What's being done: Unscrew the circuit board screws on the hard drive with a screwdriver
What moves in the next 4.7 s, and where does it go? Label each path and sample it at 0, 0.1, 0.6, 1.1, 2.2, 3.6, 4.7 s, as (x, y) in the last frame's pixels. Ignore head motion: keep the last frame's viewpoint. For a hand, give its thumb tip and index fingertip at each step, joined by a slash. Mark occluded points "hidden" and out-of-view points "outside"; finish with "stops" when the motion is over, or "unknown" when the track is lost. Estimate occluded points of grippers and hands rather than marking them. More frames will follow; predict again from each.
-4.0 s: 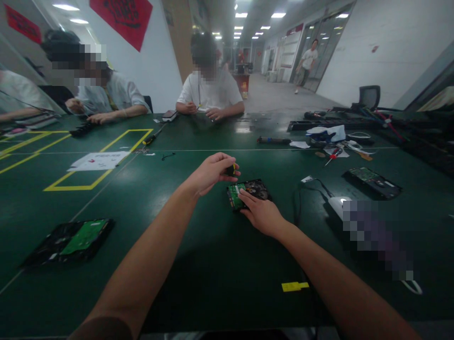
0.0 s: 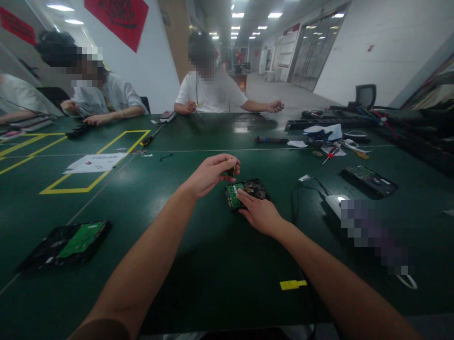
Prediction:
left hand: (236, 162)/(240, 164) (236, 161)/(240, 164) (234, 161)/(240, 159) (229, 157)/(234, 160) (229, 160)/(232, 163) (234, 159)/(239, 162) (234, 161)/(240, 160)

